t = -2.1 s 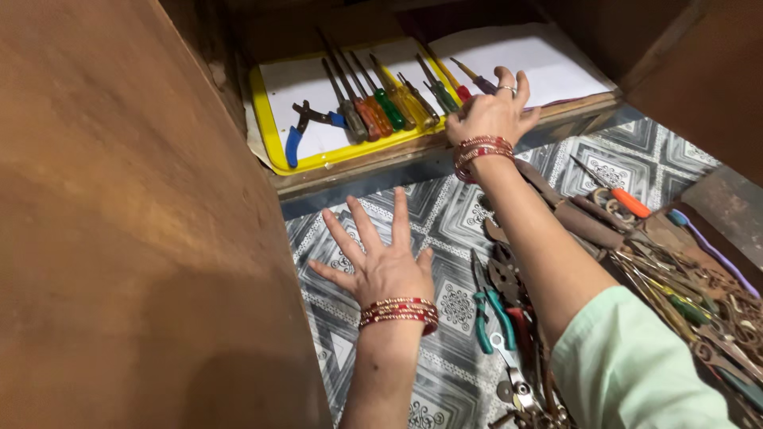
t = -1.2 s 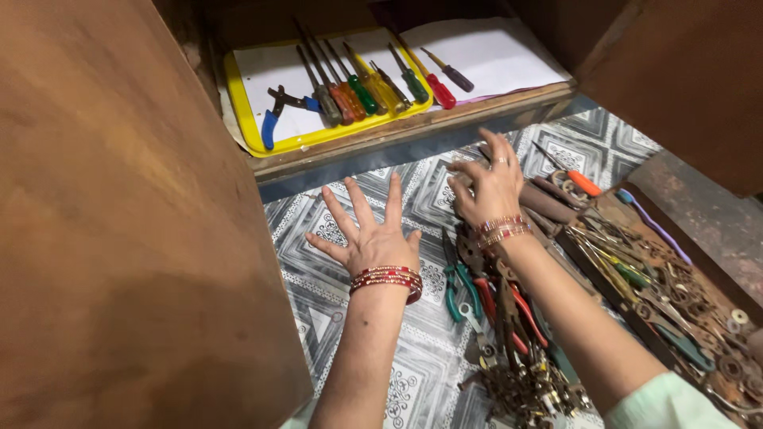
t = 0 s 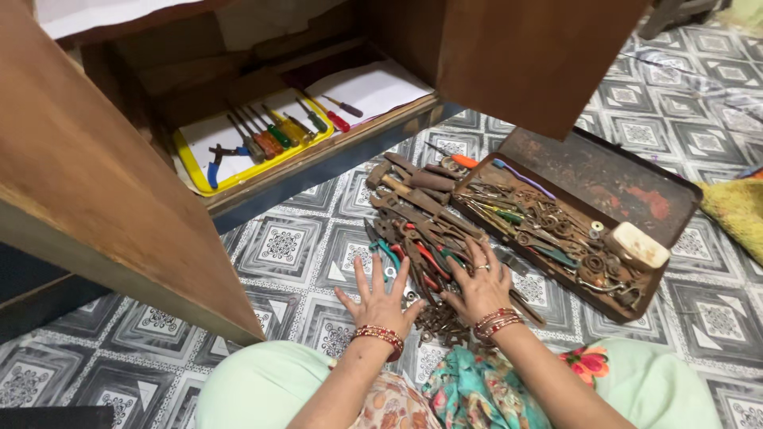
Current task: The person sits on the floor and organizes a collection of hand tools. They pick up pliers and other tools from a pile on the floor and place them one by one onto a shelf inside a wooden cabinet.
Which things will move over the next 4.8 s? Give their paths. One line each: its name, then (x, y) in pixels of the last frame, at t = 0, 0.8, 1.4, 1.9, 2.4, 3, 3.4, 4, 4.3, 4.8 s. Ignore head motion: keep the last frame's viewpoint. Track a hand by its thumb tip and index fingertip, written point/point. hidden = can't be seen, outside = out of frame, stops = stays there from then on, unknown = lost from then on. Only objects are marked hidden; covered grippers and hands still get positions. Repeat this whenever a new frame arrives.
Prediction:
small green-handled pliers: (442, 257) (442, 257) (442, 257) (440, 262) (409, 225) (264, 41) outside outside outside outside
left hand: (423, 306)/(406, 260) (428, 307)/(408, 267) (426, 305)/(403, 265) (425, 301)/(400, 262) (398, 276)/(368, 224) (288, 142)/(241, 76) (202, 70)/(170, 21) (200, 81)/(161, 29) (203, 77)/(153, 25) (187, 63)/(149, 23)
right hand: (444, 299)/(449, 259) (456, 278)/(458, 261) (454, 276)/(458, 271) (451, 278)/(457, 272) (422, 238)/(428, 230) (288, 70)/(291, 61) (217, 8)/(221, 1) (163, 10)/(176, 4) (173, 25)/(178, 12) (143, 19)/(144, 6)

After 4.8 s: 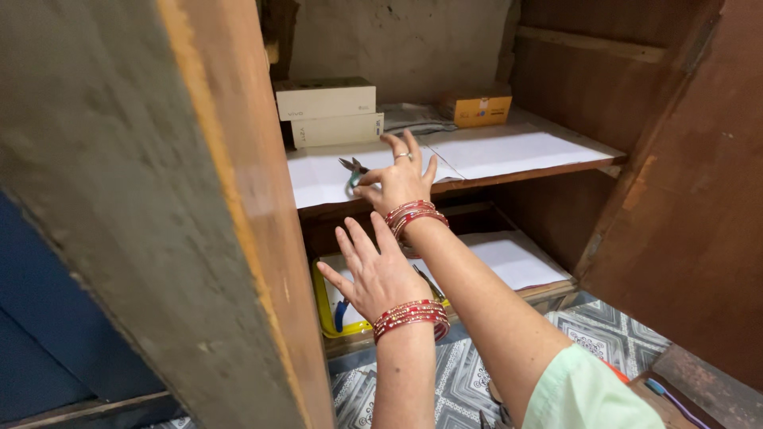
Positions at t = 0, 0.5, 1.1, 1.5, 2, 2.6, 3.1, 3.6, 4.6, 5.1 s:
left hand: (389, 250)/(370, 213) (392, 265)/(371, 209) (391, 249)/(373, 210) (400, 255)/(389, 210) (454, 314)/(449, 249) outside/(572, 411) outside outside outside outside
right hand: (357, 198)/(361, 188) (385, 194)/(387, 185) (386, 196)/(385, 183) (407, 221)/(407, 186) (465, 281)/(463, 234) outside/(579, 399) outside outside outside outside

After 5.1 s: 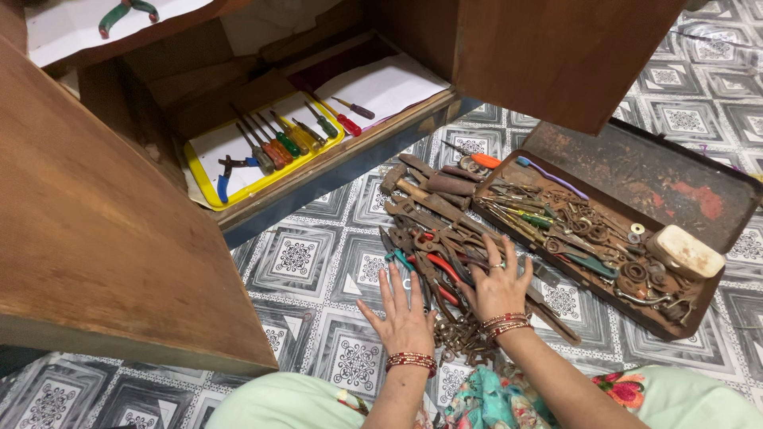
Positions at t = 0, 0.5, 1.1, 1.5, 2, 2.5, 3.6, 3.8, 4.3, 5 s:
grey-handled rusty pliers: hidden hidden (447, 266) (418, 254) (375, 189) (243, 50) outside outside outside outside
left hand: (433, 313)/(412, 273) (433, 313)/(414, 271) (431, 311)/(409, 269) (411, 291)/(386, 253) (370, 240)/(337, 198) (273, 134)/(226, 95) (216, 88)/(169, 44) (219, 91)/(170, 46) (217, 91)/(161, 45) (239, 109)/(181, 57)
right hand: (461, 286)/(474, 272) (462, 284)/(469, 279) (445, 289)/(454, 280) (427, 276)/(432, 266) (384, 228)/(392, 218) (284, 109)/(294, 98) (175, 1)/outside (164, 3)/outside (175, 11)/outside (225, 46)/(212, 20)

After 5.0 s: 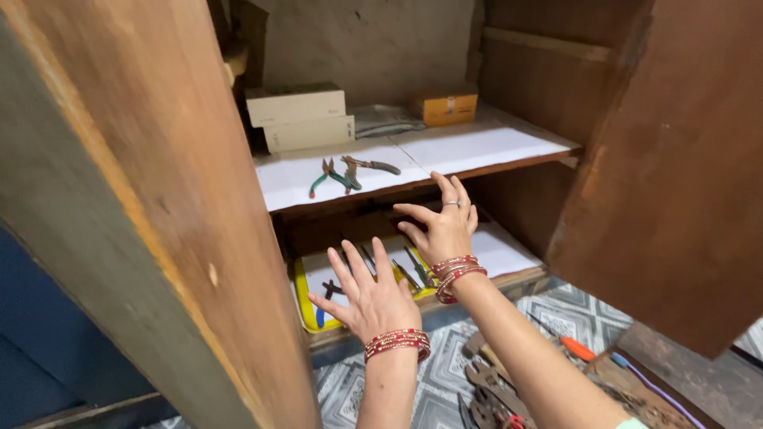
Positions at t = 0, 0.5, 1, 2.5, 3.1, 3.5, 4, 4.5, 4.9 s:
left hand: (404, 284)/(374, 237) (453, 361)/(428, 307) outside outside outside outside stops
right hand: (401, 228)/(400, 209) (461, 304)/(457, 282) outside/(540, 410) outside outside outside outside outside outside

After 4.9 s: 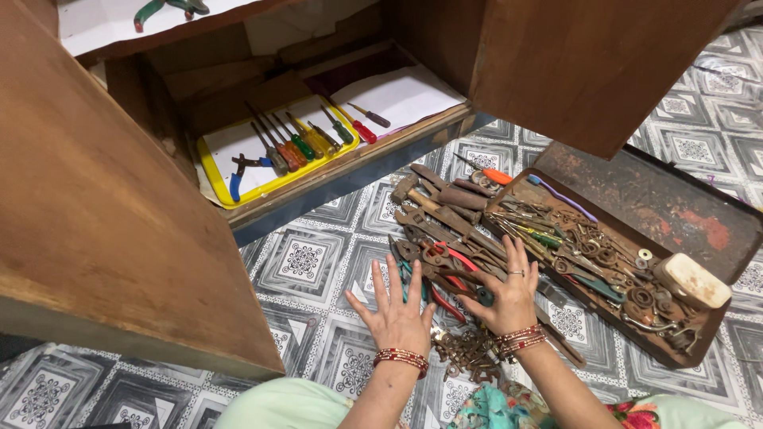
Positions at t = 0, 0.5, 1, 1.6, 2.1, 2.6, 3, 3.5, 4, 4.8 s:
large rusty combination pliers: (446, 269) (445, 263) (404, 192) (319, 33) outside outside outside outside outside outside
left hand: (432, 308)/(417, 262) (432, 309)/(417, 261) (393, 230)/(366, 183) (337, 156)/(297, 110) (331, 140)/(298, 93) (330, 146)/(295, 97) (333, 149)/(297, 101) (335, 148)/(298, 100) (336, 151)/(300, 103) (340, 152)/(301, 104)
right hand: (463, 302)/(475, 274) (457, 296)/(471, 270) (425, 219)/(443, 195) (338, 63)/(361, 35) (294, 2)/outside outside outside outside outside (305, 46)/outside

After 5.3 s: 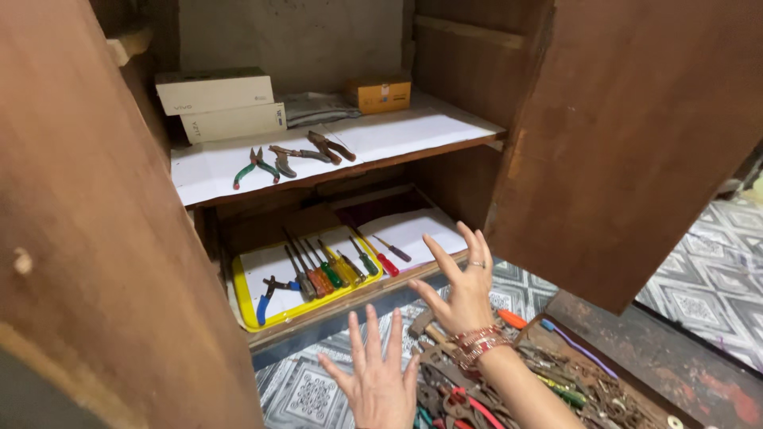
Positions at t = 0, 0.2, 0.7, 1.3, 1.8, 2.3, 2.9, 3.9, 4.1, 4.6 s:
rusty iron pincers: hidden hidden hidden outside outside (479, 425) (469, 428) outside stops
left hand: (416, 357)/(395, 303) (438, 388)/(420, 332) outside/(461, 414) outside outside outside outside outside outside outside
right hand: (412, 282)/(427, 239) (437, 339)/(451, 294) outside/(499, 393) outside outside outside outside outside outside outside

